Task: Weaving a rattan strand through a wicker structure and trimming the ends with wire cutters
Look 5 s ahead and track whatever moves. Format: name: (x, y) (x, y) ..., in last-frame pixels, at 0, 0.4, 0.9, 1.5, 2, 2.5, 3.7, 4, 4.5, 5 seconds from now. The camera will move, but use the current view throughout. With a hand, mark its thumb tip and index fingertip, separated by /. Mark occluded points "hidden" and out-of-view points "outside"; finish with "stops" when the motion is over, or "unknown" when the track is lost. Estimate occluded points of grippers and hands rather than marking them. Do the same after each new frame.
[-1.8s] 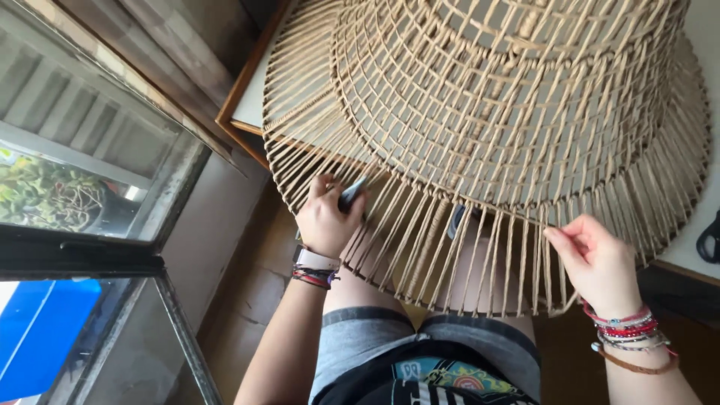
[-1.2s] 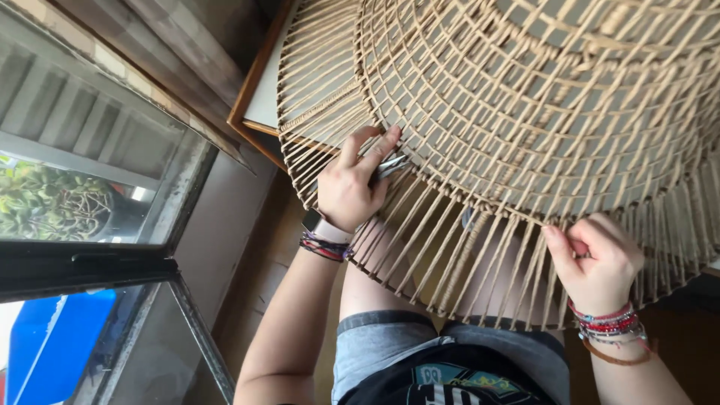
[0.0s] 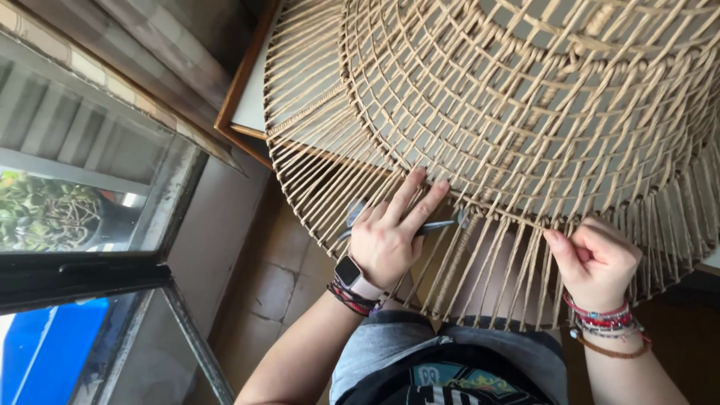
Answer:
yellow and black needle-nose pliers: (423, 228) (386, 236) (350, 180) (539, 369) (502, 384) (410, 303) (430, 301) (421, 301) (410, 317) (490, 303)
long rattan strand: (523, 222) (546, 232) (492, 219) (471, 259) (460, 302) (465, 315) (455, 290) (478, 287) (441, 238) (442, 224)
left hand: (413, 226)/(442, 187) (401, 233)/(372, 183) (355, 191)/(348, 144) (589, 398)/(571, 324) outside/(510, 365) (416, 330)/(417, 306) (430, 301)/(435, 267) (447, 298)/(433, 296) (422, 263)/(435, 270) (395, 208)/(393, 203)
right hand: (552, 231)/(586, 265) (570, 245)/(591, 248) (510, 251)/(521, 258) (547, 349)/(539, 335) (507, 383)/(522, 376) (519, 345)/(512, 336) (472, 300)/(472, 291) (505, 300)/(504, 286) (449, 382)/(443, 340) (503, 362)/(476, 348)

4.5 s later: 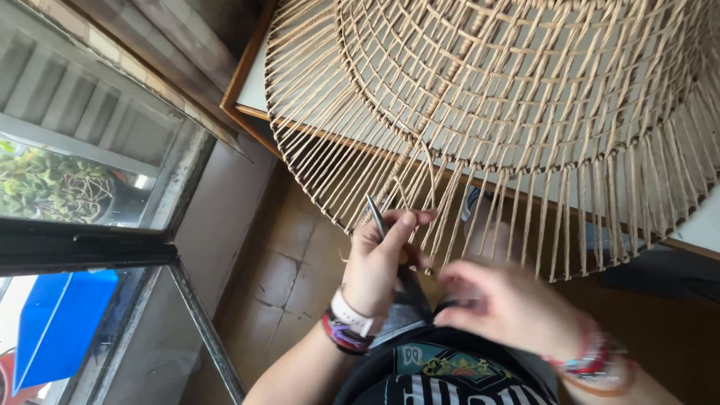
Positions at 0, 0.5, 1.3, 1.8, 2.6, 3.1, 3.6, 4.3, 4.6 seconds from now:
yellow and black needle-nose pliers: (402, 264) (477, 254) (474, 206) (476, 205) (518, 225) (513, 213) (539, 228) (560, 220) (545, 208)
long rattan strand: (431, 191) (431, 178) (440, 146) (434, 175) (474, 161) (470, 161) (483, 179) (381, 182) (381, 172)
left hand: (413, 215)/(425, 221) (388, 163)/(386, 159) (430, 141)/(418, 146) (434, 141)/(426, 136) (464, 158)/(453, 162) (442, 164)/(454, 163) (482, 185)/(451, 119) (487, 161)/(480, 164) (489, 160)/(477, 165)
right hand: (439, 326)/(434, 291) (488, 305)/(465, 296) (484, 259)/(444, 234) (485, 248)/(459, 243) (533, 271)/(496, 256) (546, 261)/(495, 243) (562, 259)/(570, 237) (596, 268)/(548, 255) (575, 251)/(527, 249)

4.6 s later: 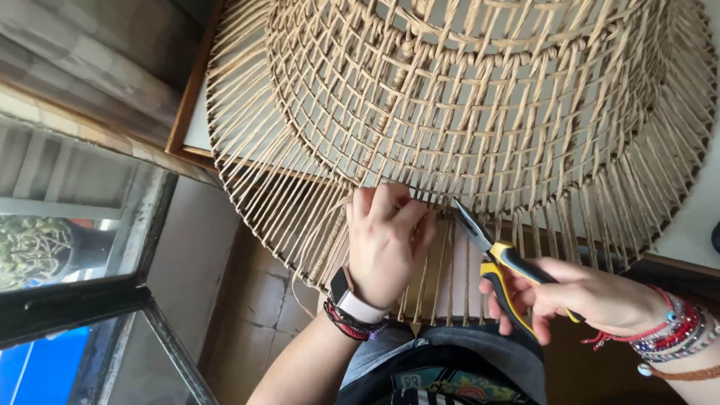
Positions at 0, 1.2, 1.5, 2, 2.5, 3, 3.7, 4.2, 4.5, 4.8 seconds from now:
yellow and black needle-nose pliers: (498, 255) (492, 247) (585, 290) (534, 257) (525, 249) (524, 245) (697, 259) (447, 322) (466, 273) (448, 265)
long rattan strand: (317, 231) (447, 215) (500, 224) (344, 225) (343, 220) (470, 213) (574, 201) (579, 239) (498, 216) (467, 208)
left hand: (433, 212)/(421, 216) (462, 242)/(434, 185) (455, 236)/(432, 183) (467, 221)/(456, 223) (477, 219)/(463, 223) (492, 247)/(455, 222) (492, 282)/(488, 236) (468, 321)/(462, 337) (470, 274)/(464, 241) (443, 268)/(448, 237)
right hand: (527, 306)/(481, 299) (516, 280)/(511, 271) (619, 332)/(622, 309) (557, 299)/(529, 295) (549, 287)/(511, 286) (540, 280)/(544, 287) (696, 303)/(707, 262) (586, 328)/(586, 325) (502, 229)/(519, 209) (479, 215)/(497, 217)

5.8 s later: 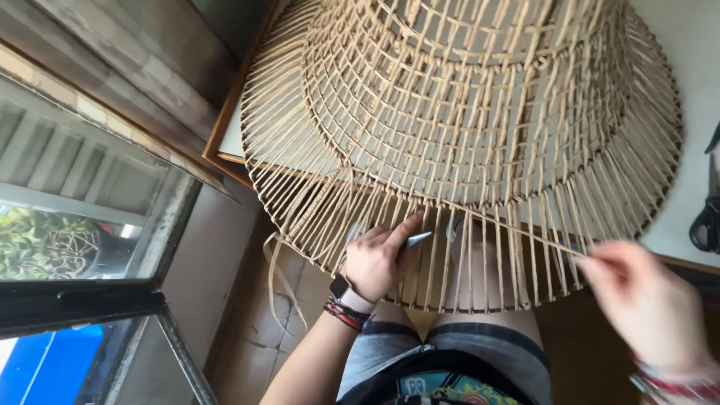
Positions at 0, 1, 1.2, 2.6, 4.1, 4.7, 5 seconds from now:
yellow and black needle-nose pliers: (409, 242) (409, 240) (409, 242) (409, 242) (407, 243) (317, 229) (310, 229)
long rattan strand: (523, 234) (522, 232) (459, 209) (495, 225) (514, 221) (440, 205) (481, 213)
left hand: (410, 240)/(417, 213) (408, 248)/(419, 215) (406, 248)/(418, 215) (407, 244)/(414, 212) (411, 243)/(413, 212) (310, 229)/(326, 228) (306, 226)/(329, 195)
right hand: (585, 269)/(601, 253) (568, 267)/(582, 268) (457, 229)/(468, 211) (518, 251)/(523, 220) (564, 238)/(581, 245) (441, 209)/(475, 236) (520, 227)/(537, 243)

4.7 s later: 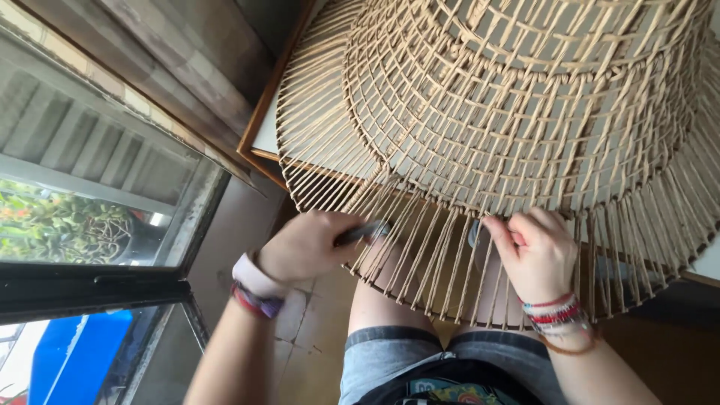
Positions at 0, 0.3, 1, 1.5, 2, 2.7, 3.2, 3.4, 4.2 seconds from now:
woven wicker lampshade: (504, 129) (504, 129) (509, 126) (510, 127) (508, 130) (491, 139) (479, 146) (482, 145) (497, 129)
yellow and black needle-nose pliers: (356, 233) (350, 232) (399, 237) (396, 234) (396, 212) (358, 235) (378, 317) (380, 317) (317, 259)
long rattan strand: (484, 215) (527, 227) (484, 213) (532, 222) (529, 222) (530, 220) (529, 214) (529, 213) (472, 224)
left hand: (348, 233)/(364, 232) (345, 229)/(371, 199) (420, 239)/(401, 236) (409, 233)/(398, 233) (394, 217)/(409, 170) (355, 236)/(366, 202) (366, 275)/(371, 281) (369, 277)/(370, 292) (323, 230)/(325, 226)
right hand: (486, 220)/(520, 250) (571, 244)/(590, 263) (488, 224)/(511, 234) (558, 235)/(581, 252) (552, 227)/(559, 236) (555, 223)/(565, 235) (559, 217)/(569, 228) (558, 217)/(569, 228) (501, 247)/(496, 241)

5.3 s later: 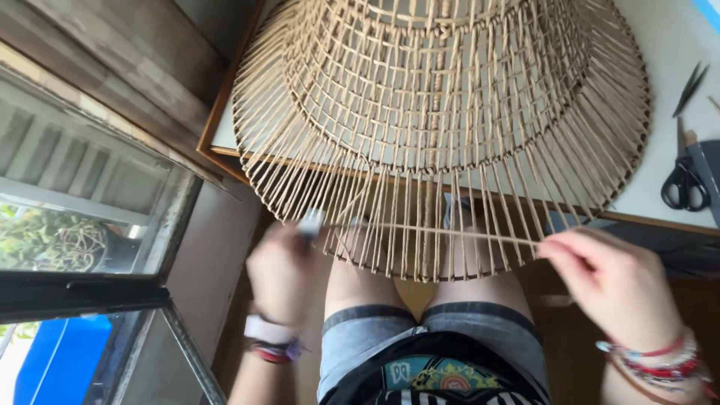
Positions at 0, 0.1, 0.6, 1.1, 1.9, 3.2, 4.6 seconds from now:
yellow and black needle-nose pliers: (306, 228) (290, 233) (374, 260) (379, 255) (385, 263) (421, 216) (425, 205)
long rattan strand: (439, 231) (431, 239) (288, 239) (269, 261) (376, 212) (366, 157) (373, 159)
left hand: (324, 228)/(310, 235) (303, 230)/(291, 220) (373, 269)/(380, 228) (372, 262)/(382, 243) (399, 260)/(402, 260) (352, 163)/(350, 157) (362, 161)/(365, 157)
right hand: (549, 251)/(546, 248) (521, 258)/(517, 254) (428, 269)/(427, 259) (431, 256)/(428, 244) (420, 260)/(421, 253) (431, 261)/(400, 237) (434, 239)/(411, 236)

